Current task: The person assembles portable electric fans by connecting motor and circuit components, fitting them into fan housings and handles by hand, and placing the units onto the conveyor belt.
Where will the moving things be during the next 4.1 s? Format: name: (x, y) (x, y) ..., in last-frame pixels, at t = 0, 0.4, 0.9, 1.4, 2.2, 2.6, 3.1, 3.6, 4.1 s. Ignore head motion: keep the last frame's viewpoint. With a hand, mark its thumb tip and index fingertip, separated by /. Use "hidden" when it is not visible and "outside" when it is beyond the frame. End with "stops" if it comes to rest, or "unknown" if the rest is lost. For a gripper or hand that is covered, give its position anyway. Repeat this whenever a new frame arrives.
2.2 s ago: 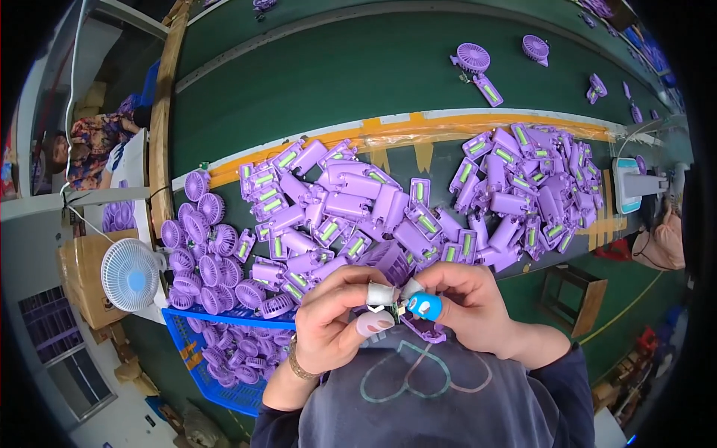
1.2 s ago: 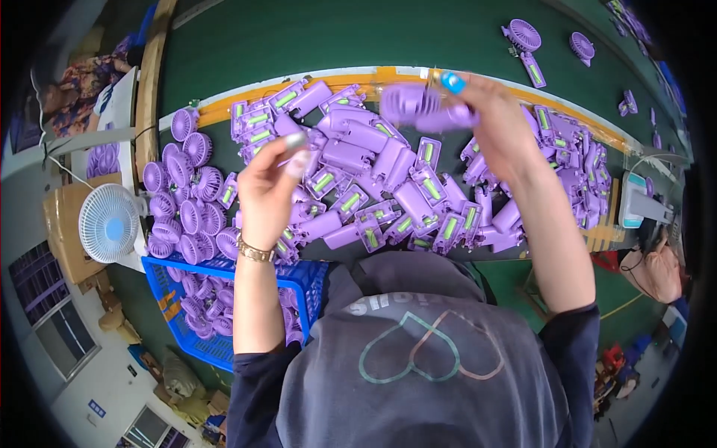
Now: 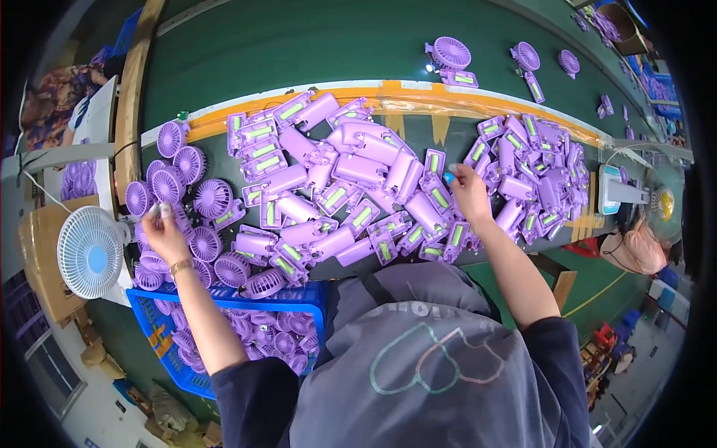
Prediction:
purple fan head with circuit board: (176, 218) (211, 225) (293, 206) (368, 181) (365, 191) (464, 210) (453, 219) (453, 216) (445, 173)
purple handle shell with green battery: (434, 164) (434, 164) (434, 164) (434, 164) (439, 159) (503, 233) (558, 208) (557, 199) (504, 169)
left hand: (164, 206)/(160, 206) (167, 228)/(160, 226) (232, 207)/(220, 201) (342, 188)/(322, 176) (350, 193)/(335, 183) (486, 242)/(483, 214) (509, 274)/(498, 244) (507, 276)/(490, 247) (479, 229)/(465, 203)
right hand: (454, 181)/(456, 169) (433, 162)/(433, 156) (422, 165)/(421, 161) (421, 173)/(421, 164) (437, 172)/(433, 167) (502, 225)/(503, 205) (507, 264)/(528, 247) (503, 253)/(526, 238) (486, 201)/(495, 198)

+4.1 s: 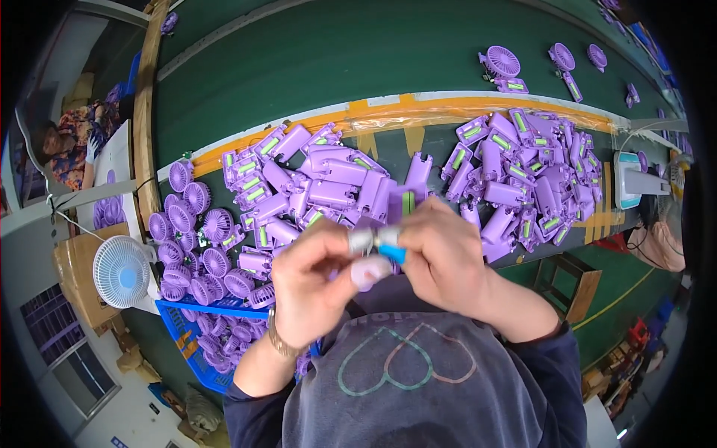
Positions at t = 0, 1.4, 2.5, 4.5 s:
purple fan head with circuit board: (381, 202) (521, 44) stops
purple handle shell with green battery: (408, 204) (538, 71) stops
purple fan head with circuit board: hidden hidden (208, 225) (313, 233)
purple handle shell with green battery: hidden hidden (371, 277) (369, 329)
left hand: (381, 268)/(367, 242) (268, 249)/(256, 238) (182, 244)/(184, 238) (272, 318)/(269, 293)
right hand: (402, 235)/(400, 235) (335, 253)/(306, 235) (322, 277)/(319, 275) (280, 311)/(279, 312)

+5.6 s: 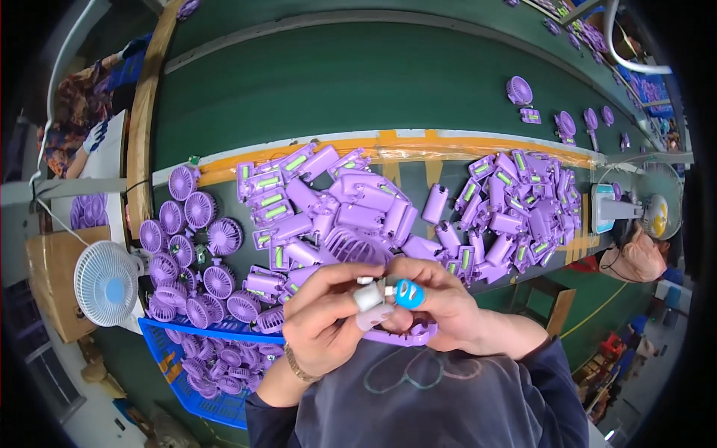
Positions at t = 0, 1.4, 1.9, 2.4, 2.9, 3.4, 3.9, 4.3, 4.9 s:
purple fan head with circuit board: (354, 249) (488, 114) stops
purple handle shell with green battery: (401, 334) (492, 80) stops
heap of purple handle shells: (325, 207) (399, 213) (408, 214) (479, 213) (479, 213) hidden hidden hidden (339, 227)
heap of purple handle shells: (518, 211) (518, 211) (518, 211) (517, 202) (505, 196) (522, 203) (502, 198) (506, 193) (481, 201)
left hand: (383, 304)/(377, 289) (433, 195)/(434, 180) (422, 289)/(437, 275) (525, 190)/(530, 172) (492, 185)/(495, 172) (561, 186)/(561, 175) (528, 189)/(534, 184) (491, 243)/(496, 226) (379, 299)/(369, 272)
right hand: (406, 286)/(396, 301) (434, 247)/(444, 222) (457, 248)/(480, 240) (531, 260)/(548, 257) (488, 261)/(499, 245) (565, 220)/(571, 217) (529, 212)/(537, 204) (498, 260)/(512, 241) (431, 290)/(420, 275)

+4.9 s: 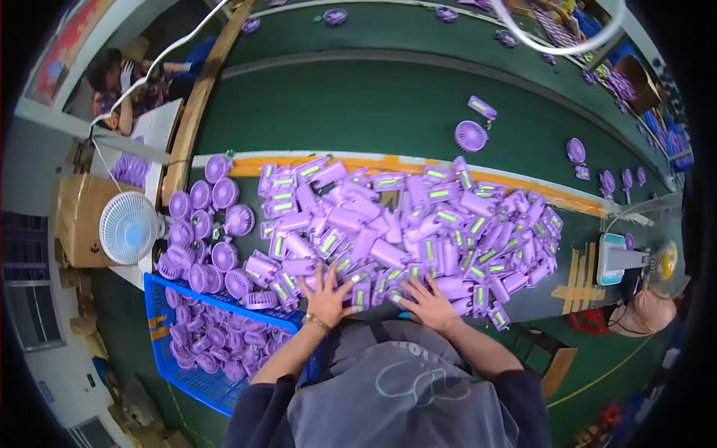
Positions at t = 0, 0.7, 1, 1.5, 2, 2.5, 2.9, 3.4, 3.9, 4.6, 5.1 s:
purple fan head with circuit board: (261, 300) (261, 300) (261, 300) (262, 301) (256, 243) (273, 219) (256, 216) (246, 239) (273, 239) (280, 242) (238, 256)
purple handle shell with green battery: hidden hidden hidden hidden hidden hidden hidden (187, 241) (262, 228) (283, 236) (233, 276)
heap of purple handle shells: (330, 230) (313, 222) stops
heap of purple handle shells: (476, 237) (456, 237) (461, 236) stops
left hand: (359, 309)/(354, 282) (291, 306)/(286, 296) (294, 277)/(290, 273) (263, 304)/(248, 286) (232, 241)/(252, 242) (267, 229)/(259, 226) (285, 233)/(280, 222) (253, 271)/(257, 248) (289, 298)/(291, 277) (284, 299)/(294, 283) (288, 314)/(293, 302)
right hand: (411, 314)/(403, 296) (369, 314)/(351, 307) (375, 297)/(357, 293) (417, 298)/(405, 298) (321, 283)/(307, 275) (297, 293)/(288, 291) (298, 296)/(299, 294) (286, 280)/(284, 271) (324, 292)/(312, 277) (314, 295)/(310, 290) (312, 315)/(308, 309)

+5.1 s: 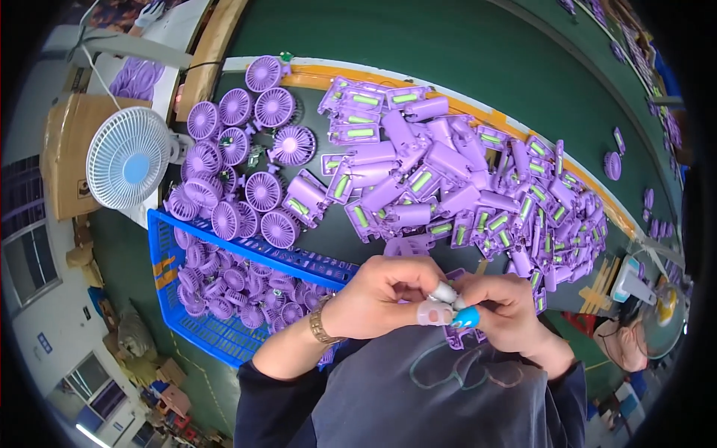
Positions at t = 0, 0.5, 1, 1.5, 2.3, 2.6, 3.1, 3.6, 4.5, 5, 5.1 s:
purple fan head with circuit board: (406, 249) (407, 223) (477, 129) (511, 77) (574, 126) stops
purple handle shell with green battery: (459, 319) (446, 302) (446, 315) (516, 114) (552, 115) stops
purple fan head with circuit board: (279, 228) (279, 228) (279, 228) (284, 218) (268, 216) (269, 214) (329, 150) (325, 154) (412, 255) (417, 248) (427, 250)
purple handle shell with green battery: hidden hidden hidden hidden hidden (415, 226) (452, 219) (467, 227) (452, 338) (464, 320) (479, 269)
left hand: (439, 321)/(443, 303) (429, 275)/(431, 261) (442, 296)/(445, 280) (302, 227)/(272, 199) (287, 218)/(254, 200) (266, 211)/(258, 196) (338, 188)/(329, 167) (307, 179)/(294, 160) (421, 323)/(429, 303) (435, 301)/(440, 281) (422, 253)/(428, 225)
right hand: (458, 316)/(456, 310) (449, 282)/(444, 272) (458, 288)/(458, 288) (532, 110)/(529, 96) (398, 235)/(391, 230) (405, 223)/(393, 214) (443, 205)/(439, 196) (466, 212)/(461, 201) (453, 323)/(445, 314) (452, 303)/(447, 297) (470, 248)/(464, 244)

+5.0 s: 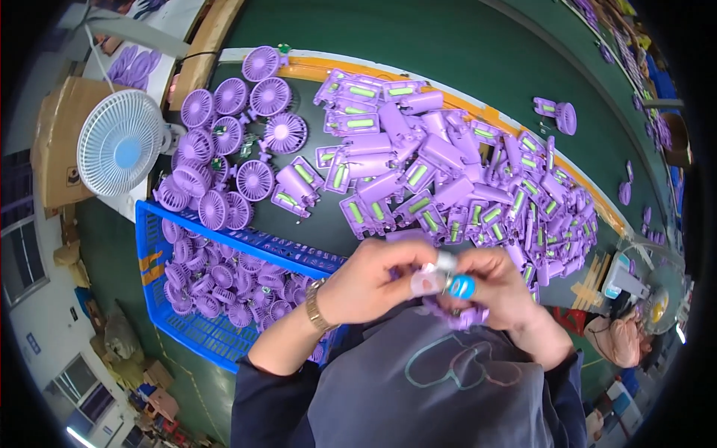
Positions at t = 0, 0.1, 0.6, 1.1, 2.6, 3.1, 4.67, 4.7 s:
purple fan head with circuit board: (410, 241) (419, 244) (520, 66) (536, 73) stops
purple handle shell with green battery: (459, 314) (472, 263) (497, 92) (519, 97) stops
purple fan head with circuit board: (286, 132) (286, 132) (286, 132) (289, 139) (417, 171) (529, 171) (502, 85) (505, 81)
purple handle shell with green battery: hidden hidden hidden (352, 179) (471, 242) (514, 242) (525, 104) (524, 102)
left hand: (437, 283)/(441, 264) (420, 237)/(426, 208) (267, 157)/(253, 144) (278, 167)/(252, 150) (373, 179)/(368, 167) (496, 211)/(492, 195) (337, 168)/(332, 143) (339, 173)/(335, 146)
right hand: (455, 285)/(448, 280) (469, 231)/(463, 228) (499, 109)/(502, 90) (357, 179)/(352, 176) (469, 219)/(464, 220) (513, 211)/(506, 212) (526, 95)/(526, 87) (528, 93)/(528, 84)

